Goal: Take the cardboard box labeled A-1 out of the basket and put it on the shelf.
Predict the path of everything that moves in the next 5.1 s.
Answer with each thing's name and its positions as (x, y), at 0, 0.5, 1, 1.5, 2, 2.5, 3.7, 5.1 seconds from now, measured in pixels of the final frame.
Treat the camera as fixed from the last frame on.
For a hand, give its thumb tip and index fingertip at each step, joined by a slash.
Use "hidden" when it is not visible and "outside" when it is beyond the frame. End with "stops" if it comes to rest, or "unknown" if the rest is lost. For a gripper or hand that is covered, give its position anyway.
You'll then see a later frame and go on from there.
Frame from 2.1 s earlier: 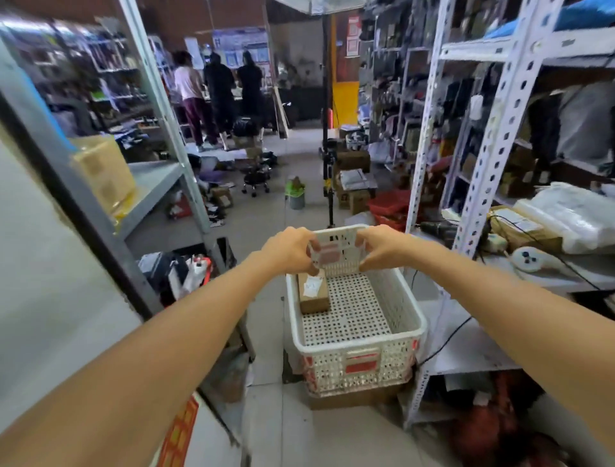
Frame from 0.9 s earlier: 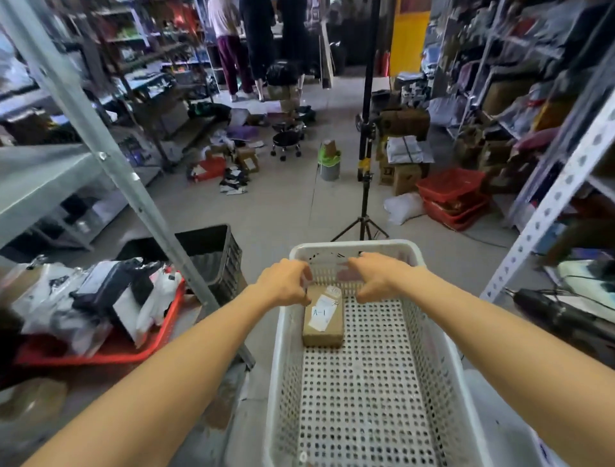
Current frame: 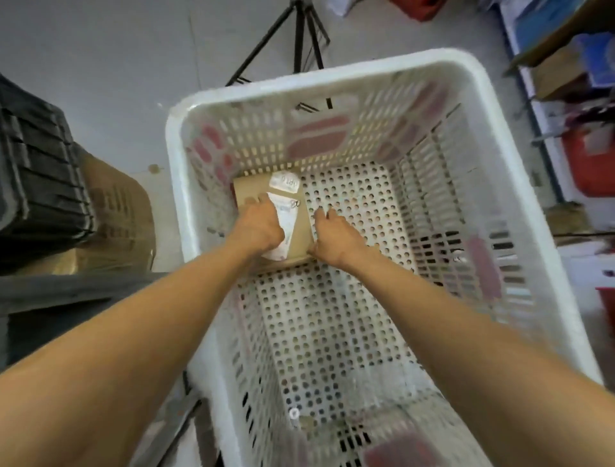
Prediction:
cardboard box labeled A-1 with 0180 sticker: (274, 220) (287, 226) (360, 269) (356, 288) (475, 271) hidden hidden hidden
left hand: (275, 228)/(259, 196) (292, 242)/(260, 197) (360, 274)/(328, 241) (359, 313)/(320, 260) (498, 380)/(393, 164) unknown
right hand: (309, 243)/(317, 214) (300, 255)/(318, 230) (365, 297)/(395, 258) (362, 321)/(385, 273) (500, 365)/(613, 198) unknown

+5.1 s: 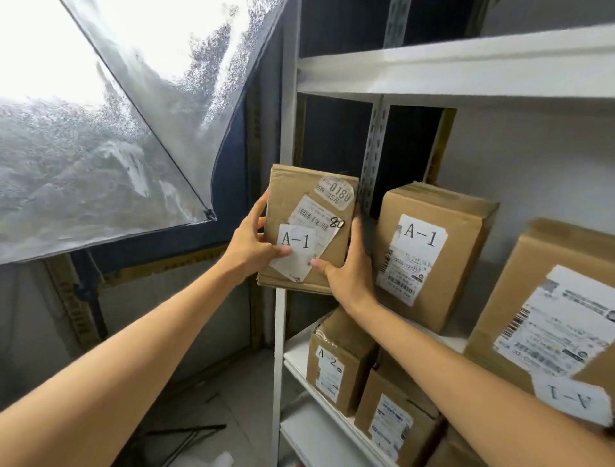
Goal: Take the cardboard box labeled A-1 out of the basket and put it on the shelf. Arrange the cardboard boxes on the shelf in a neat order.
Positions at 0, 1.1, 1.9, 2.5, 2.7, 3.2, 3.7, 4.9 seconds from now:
cardboard box labeled A-1 with 0180 sticker: (307, 229) (322, 209) (379, 276) (379, 276) (379, 276) hidden hidden hidden
left hand: (295, 246)/(277, 192) (310, 237)/(302, 208) (428, 430)/(431, 390) outside unknown
right hand: (311, 259)/(355, 212) (317, 255)/(364, 211) outside/(474, 417) outside unknown

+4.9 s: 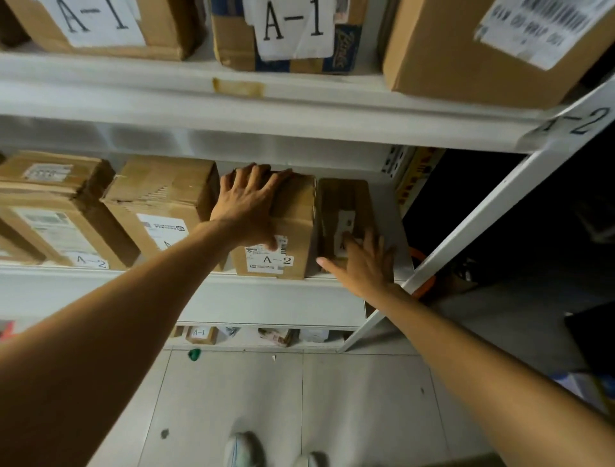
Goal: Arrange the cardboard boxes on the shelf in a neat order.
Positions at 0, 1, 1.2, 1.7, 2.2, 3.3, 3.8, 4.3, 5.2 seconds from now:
narrow A-2 cardboard box with yellow tape: (346, 221) (349, 225) (343, 222) (355, 229) (385, 236) (418, 244) stops
cardboard box labeled A-2: (277, 229) (273, 225) (271, 224) (282, 226) (327, 227) stops
cardboard box labeled A-2: (165, 210) (165, 210) (165, 210) (165, 210) (165, 210) (178, 214) (200, 217) (236, 216) (246, 223)
A-2 cardboard box with top sticker: (62, 210) (62, 210) (62, 210) (62, 210) (62, 210) (75, 214) (104, 214) (147, 215) (160, 219)
left hand: (280, 245)/(288, 163) (283, 244)/(282, 170) (286, 244)/(276, 185) (296, 236)/(283, 193) (342, 237)/(333, 192) (48, 221)/(46, 158) (81, 213)/(89, 166) (130, 213)/(133, 170) (107, 219)/(122, 167)
right hand: (323, 256)/(344, 233) (325, 250)/(381, 225) (343, 233)/(379, 164) (387, 224)/(370, 171) (420, 232)/(409, 178) (153, 210)/(114, 159) (184, 233)/(129, 177) (236, 221)/(173, 173) (159, 237)/(155, 165)

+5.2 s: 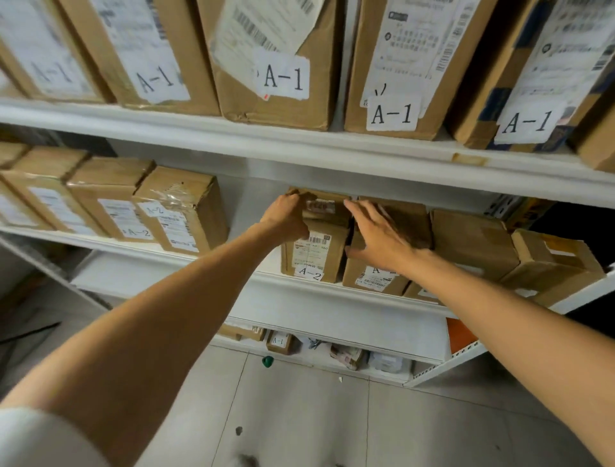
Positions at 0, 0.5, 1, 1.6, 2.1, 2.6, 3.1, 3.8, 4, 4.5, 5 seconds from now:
A-2 cardboard box with clear tape: (183, 211) (183, 211) (193, 215) (214, 219) (249, 228) (261, 230) (250, 231) (263, 234) stops
cardboard box labeled A-2: (115, 199) (115, 199) (125, 200) (144, 203) (177, 211) (184, 217) (170, 218) (166, 208) stops
A-2 cardboard box with loose flap: (56, 191) (56, 191) (56, 191) (56, 191) (56, 191) (56, 191) (56, 191) (56, 191) (58, 192) (85, 194) (111, 198)
cardboard box labeled A-2: (14, 191) (14, 191) (14, 191) (14, 191) (14, 191) (14, 191) (14, 191) (14, 191) (20, 188) (56, 194) (90, 199)
left hand: (304, 235)/(314, 197) (123, 215)/(142, 188) (104, 198)/(124, 159) (135, 199)/(147, 171) (171, 207)/(184, 179) (174, 209)/(190, 184) (145, 220)/(168, 188) outside outside outside (1, 197)/(7, 159)
right hand: (342, 252)/(345, 199) (188, 230)/(194, 200) (167, 213)/(155, 172) (194, 212)/(177, 178) (233, 223)/(216, 186) (252, 227)/(228, 187) (181, 216)/(180, 192) (13, 208)/(22, 177) outside/(6, 173) (33, 195)/(7, 154) (61, 196)/(41, 166)

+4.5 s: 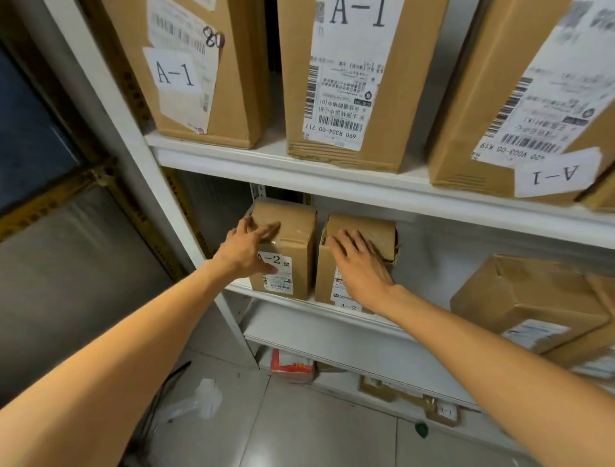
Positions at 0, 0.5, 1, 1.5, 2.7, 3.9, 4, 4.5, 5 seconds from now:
A-2 cardboard box with loose flap: (357, 264) (398, 273) (437, 288) (441, 295) (438, 280) stops
cardboard box labeled A-2: (283, 250) (321, 258) (352, 274) (360, 281) (369, 274) stops
left hand: (275, 269)/(276, 219) (314, 277)/(316, 231) (355, 302)/(357, 250) (409, 300)/(413, 272) outside unknown
right hand: (354, 277)/(331, 229) (398, 283)/(371, 245) (456, 304)/(420, 259) (469, 309)/(451, 278) outside unknown

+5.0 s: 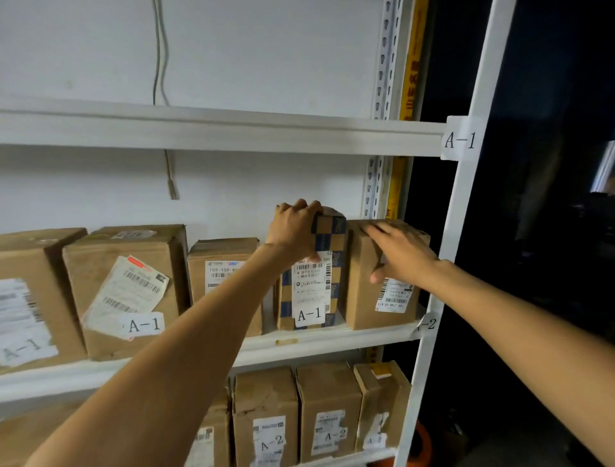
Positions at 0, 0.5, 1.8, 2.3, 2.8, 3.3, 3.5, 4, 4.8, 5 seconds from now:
A-1 cardboard box with upside-down label: (386, 275) (390, 272) (401, 266) (401, 266) (401, 266) (401, 266) (401, 266) hidden hidden hidden
blue checkered cardboard box: (310, 270) (321, 269) (333, 258) stops
slim cardboard box labeled A-1: (225, 284) (225, 284) (229, 294) (227, 291) (234, 293) (258, 290) (262, 289) (263, 284) stops
A-1 cardboard box with slanted label: (130, 291) (130, 291) (140, 294) (141, 291) (155, 289) (183, 287) stops
tall cardboard box labeled A-1: (37, 300) (37, 300) (37, 300) (37, 300) (37, 300) (37, 300) (37, 300) (26, 302) (73, 296) (83, 293)
left hand: (321, 258)/(318, 210) (335, 257)/(331, 208) (174, 272)/(162, 232) (142, 288)/(141, 230) (161, 277)/(157, 227) (193, 275)/(185, 228) (198, 275)/(190, 227) (41, 279)/(36, 238) outside outside
right hand: (371, 281)/(364, 226) (372, 276)/(367, 221) (233, 275)/(230, 245) (207, 287)/(195, 240) (213, 290)/(209, 245) (241, 292)/(234, 243) (245, 291)/(239, 242) (136, 274)/(128, 241) outside outside

